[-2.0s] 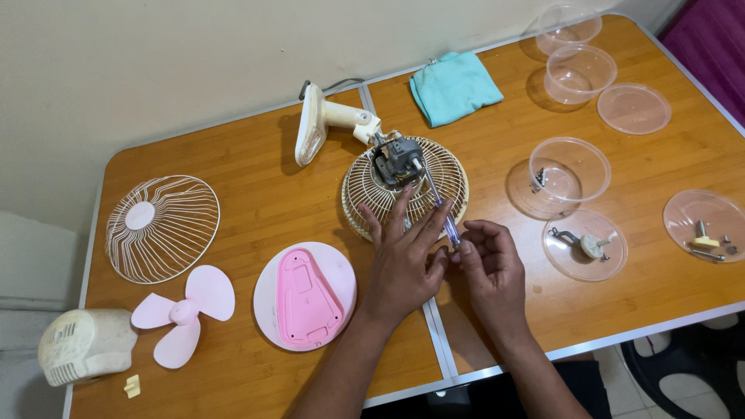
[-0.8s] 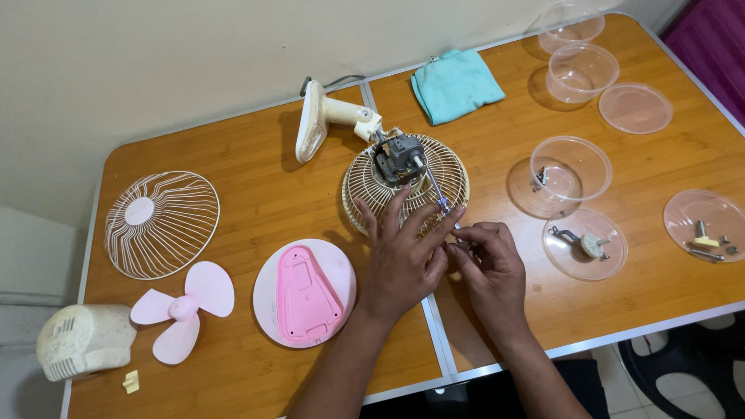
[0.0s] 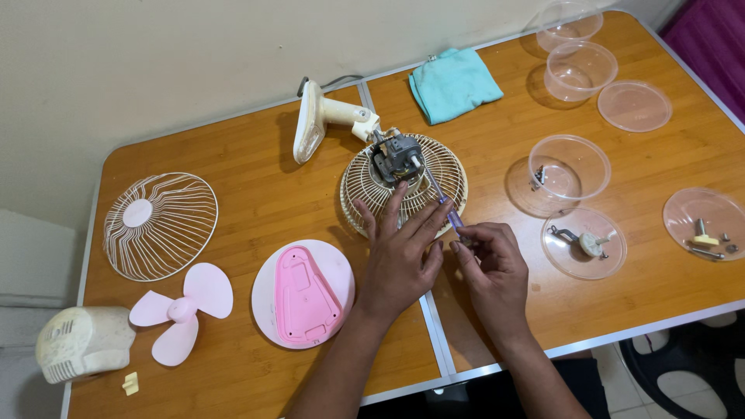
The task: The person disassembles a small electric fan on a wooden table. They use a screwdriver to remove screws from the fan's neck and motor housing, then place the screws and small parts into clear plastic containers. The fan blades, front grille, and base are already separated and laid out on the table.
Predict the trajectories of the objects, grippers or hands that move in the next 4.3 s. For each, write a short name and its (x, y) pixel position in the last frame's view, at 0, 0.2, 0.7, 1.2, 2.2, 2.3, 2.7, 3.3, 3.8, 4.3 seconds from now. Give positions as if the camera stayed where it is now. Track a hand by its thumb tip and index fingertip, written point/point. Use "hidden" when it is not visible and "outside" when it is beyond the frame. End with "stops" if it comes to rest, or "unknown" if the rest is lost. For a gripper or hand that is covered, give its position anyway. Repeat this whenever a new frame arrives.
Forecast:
purple-handled screwdriver: (445, 203) (445, 202) (445, 231) (430, 267) stops
left hand: (440, 244)/(451, 201) (441, 242)/(452, 203) (436, 240)/(438, 229) (424, 276)/(425, 262) (424, 269)/(420, 252) (423, 263)/(420, 244) (426, 212)/(414, 188) (427, 202)/(415, 170) (429, 201)/(418, 171) (433, 204)/(422, 170)
right hand: (455, 247)/(459, 231) (459, 247)/(464, 232) (494, 236)/(489, 225) (470, 260)/(472, 247) (472, 245)/(472, 229) (473, 237)/(472, 220) (444, 176)/(445, 162) (426, 168)/(432, 159) (426, 166)/(431, 158) (433, 177)/(436, 163)

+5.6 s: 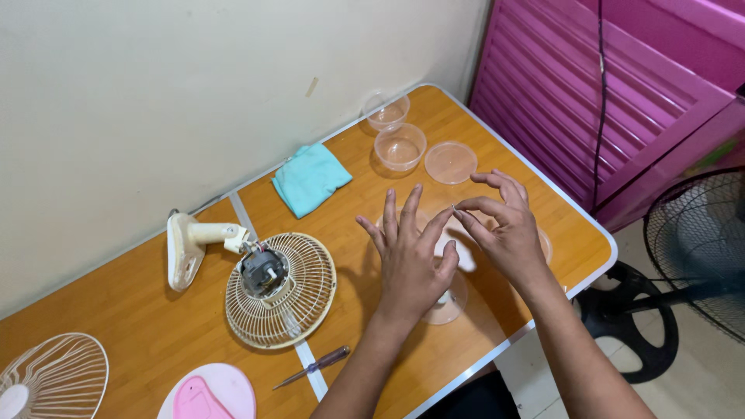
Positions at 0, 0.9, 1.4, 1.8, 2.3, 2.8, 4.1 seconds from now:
clear round plastic lid: (451, 162) (451, 162) (449, 161) (453, 189) (456, 215) (451, 220) (451, 220)
small metal screw: (453, 209) (455, 164) (455, 203) (455, 237) stops
left hand: (451, 246)/(450, 212) (458, 183)/(455, 159) (456, 197)/(448, 177) (462, 227)/(452, 208) (463, 264)/(452, 234) (454, 281)/(451, 249) (302, 377)/(297, 358)
right hand: (458, 217)/(461, 209) (457, 165)/(458, 160) (465, 177)/(464, 169) (471, 206)/(470, 199) (475, 241)/(474, 233) (485, 245)/(482, 230) (329, 365)/(318, 337)

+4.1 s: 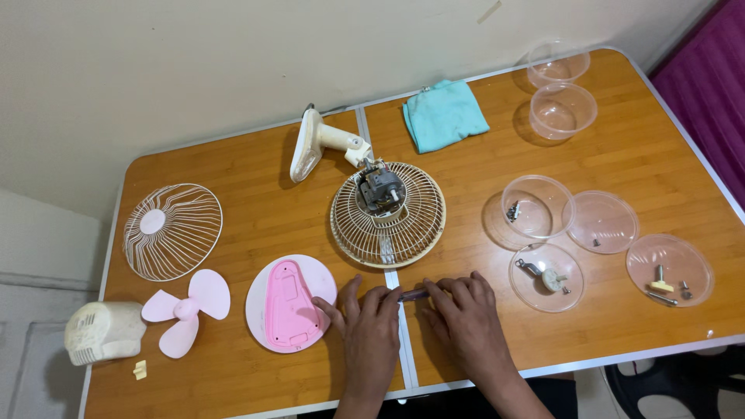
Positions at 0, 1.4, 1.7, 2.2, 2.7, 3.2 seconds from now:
purple-handled screwdriver: (402, 297) (398, 230) (393, 234) stops
left hand: (397, 310)/(397, 291) (395, 240)/(404, 227) (389, 240)/(399, 228) (394, 241)/(400, 226) stops
right hand: (428, 311)/(427, 281) (402, 265)/(413, 263) stops

